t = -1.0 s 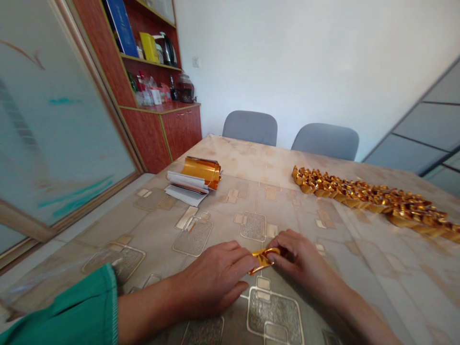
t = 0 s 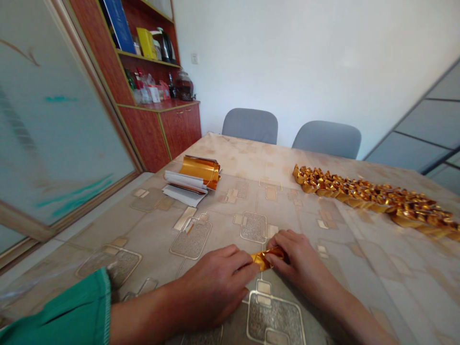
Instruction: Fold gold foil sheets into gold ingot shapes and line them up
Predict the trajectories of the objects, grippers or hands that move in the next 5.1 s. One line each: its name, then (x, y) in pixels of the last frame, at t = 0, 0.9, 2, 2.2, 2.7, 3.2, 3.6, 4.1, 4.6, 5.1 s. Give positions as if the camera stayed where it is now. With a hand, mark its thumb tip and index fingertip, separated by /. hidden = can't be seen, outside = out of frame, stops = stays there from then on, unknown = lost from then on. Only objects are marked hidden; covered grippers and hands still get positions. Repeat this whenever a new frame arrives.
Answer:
left hand: (250, 286)/(262, 277) (244, 290)/(263, 280) (251, 291)/(265, 282) (250, 291)/(264, 283) (247, 296)/(267, 285) (248, 309)/(272, 283) (248, 298)/(273, 271) (255, 319)/(272, 279) (260, 258)/(259, 248) (262, 259)/(263, 257)
right hand: (270, 255)/(273, 259) (271, 255)/(272, 259) (271, 258)/(268, 258) (278, 260)/(269, 252) (270, 257)/(271, 251) (274, 256)/(271, 248) (278, 267)/(271, 269) (280, 301)/(268, 268) (272, 248)/(266, 249) (268, 254)/(270, 260)

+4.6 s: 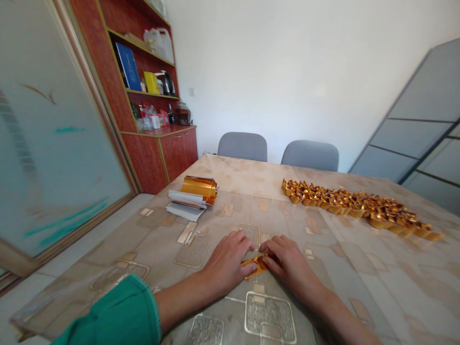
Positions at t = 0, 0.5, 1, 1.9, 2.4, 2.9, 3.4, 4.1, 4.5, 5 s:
folded gold foil sheet: (256, 265) (256, 266) (263, 246) (268, 244) (264, 237) (256, 234) (258, 249) (254, 246) (264, 249) (261, 247)
left hand: (255, 263)/(253, 255) (256, 264)/(257, 261) (257, 244)/(254, 252) (268, 243)/(266, 245) (266, 241)/(261, 241) (259, 233)/(252, 234) (264, 238)/(260, 240) (261, 235)/(256, 237) (265, 241)/(262, 236) (263, 243)/(259, 238)
right hand: (265, 255)/(260, 255) (262, 259)/(263, 264) (290, 227)/(286, 234) (272, 245)/(270, 247) (259, 253)/(259, 258) (264, 254)/(264, 256) (264, 249)/(267, 263) (267, 261)/(259, 249) (272, 257)/(263, 260) (266, 270)/(257, 257)

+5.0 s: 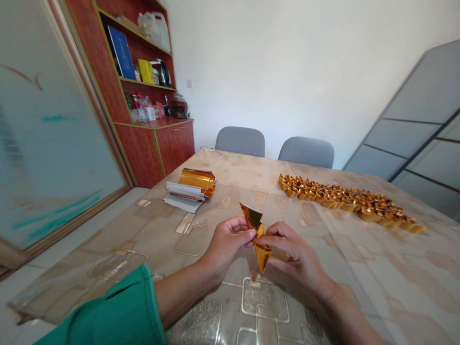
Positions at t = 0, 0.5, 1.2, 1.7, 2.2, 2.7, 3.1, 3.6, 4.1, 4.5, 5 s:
folded gold foil sheet: (258, 236) (258, 226) (261, 226) (255, 221) (257, 224) (256, 223) (255, 223) (258, 226) (258, 224) stops
right hand: (263, 257)/(254, 245) (265, 238)/(266, 244) (265, 238)/(267, 246) (263, 240)/(262, 239) (266, 235)/(272, 233) (265, 238)/(268, 235) (264, 239)/(265, 242) (264, 237)/(272, 238) (265, 235)/(268, 239) (259, 244)/(262, 241) (267, 240)/(270, 243)

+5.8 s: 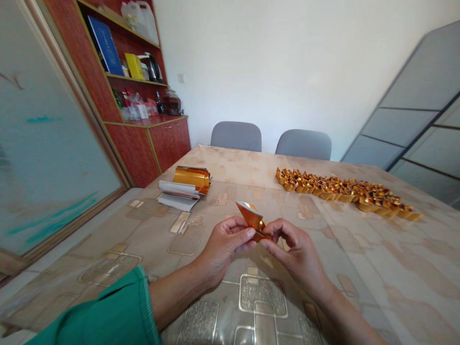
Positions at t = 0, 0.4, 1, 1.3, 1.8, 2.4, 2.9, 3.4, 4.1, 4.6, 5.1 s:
folded gold foil sheet: (254, 221) (255, 229) (256, 229) (252, 224) (252, 225) (255, 246) (254, 234) (253, 226) (251, 224) (250, 226) (255, 228)
left hand: (259, 231)/(254, 227) (261, 236)/(259, 232) (260, 235)/(258, 231) (259, 232)/(254, 228) (256, 229)/(251, 226) (263, 249)/(257, 243) (257, 240)/(253, 233) (260, 234)/(255, 229) (255, 227)/(250, 228) (256, 230)/(251, 227) (253, 229)/(244, 225)
right hand: (262, 240)/(265, 239) (266, 242)/(272, 238) (265, 241)/(272, 240) (265, 240)/(268, 243) (256, 244)/(261, 232) (265, 240)/(268, 242) (263, 244)/(267, 236) (260, 234)/(266, 242) (277, 222)/(263, 233) (258, 235)/(263, 244) (262, 240)/(265, 223)

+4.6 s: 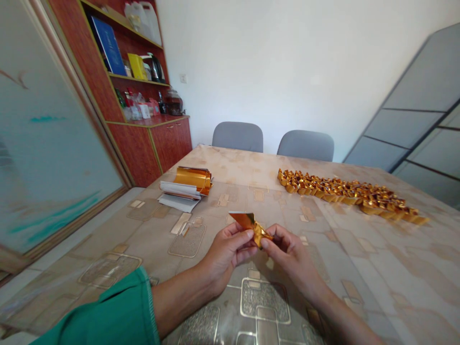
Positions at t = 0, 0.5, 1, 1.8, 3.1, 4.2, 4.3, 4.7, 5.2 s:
folded gold foil sheet: (252, 228) (257, 230) (261, 233) (266, 246) (257, 233) (260, 233) (260, 233) (262, 233) (265, 235)
left hand: (258, 232)/(253, 229) (255, 232)/(246, 227) (265, 242)/(263, 241) (273, 255)/(266, 258) (261, 237)/(255, 239) (263, 239)/(256, 241) (264, 239)/(257, 241) (265, 239)/(262, 241) (266, 245)/(266, 252)
right hand: (261, 238)/(265, 247) (264, 243)/(268, 225) (270, 233)/(272, 241) (262, 238)/(266, 245) (270, 248)/(264, 251) (264, 241)/(271, 247) (264, 241)/(272, 247) (265, 239)/(273, 245) (265, 243)/(272, 251)

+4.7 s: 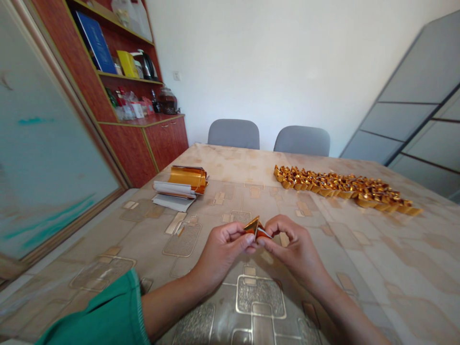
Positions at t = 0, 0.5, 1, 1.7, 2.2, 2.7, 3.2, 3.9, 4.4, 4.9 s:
folded gold foil sheet: (257, 230) (259, 232) (256, 230) (256, 229) (256, 231) (254, 234) (256, 229) (253, 226) (254, 228) (260, 242)
left hand: (259, 236)/(256, 238) (260, 241)/(261, 249) (255, 232)/(256, 235) (256, 232)/(254, 232) (254, 232)/(248, 226) (258, 237)/(251, 236) (254, 230)/(247, 226) (252, 227)/(243, 229) (250, 225)/(243, 226) (259, 237)/(252, 240)
right hand: (260, 236)/(267, 241) (259, 240)/(266, 247) (258, 243)/(266, 232) (258, 238)/(265, 240) (256, 238)/(263, 240) (260, 235)/(265, 245) (254, 238)/(258, 239) (254, 238)/(260, 248) (254, 239)/(260, 252) (260, 233)/(260, 232)

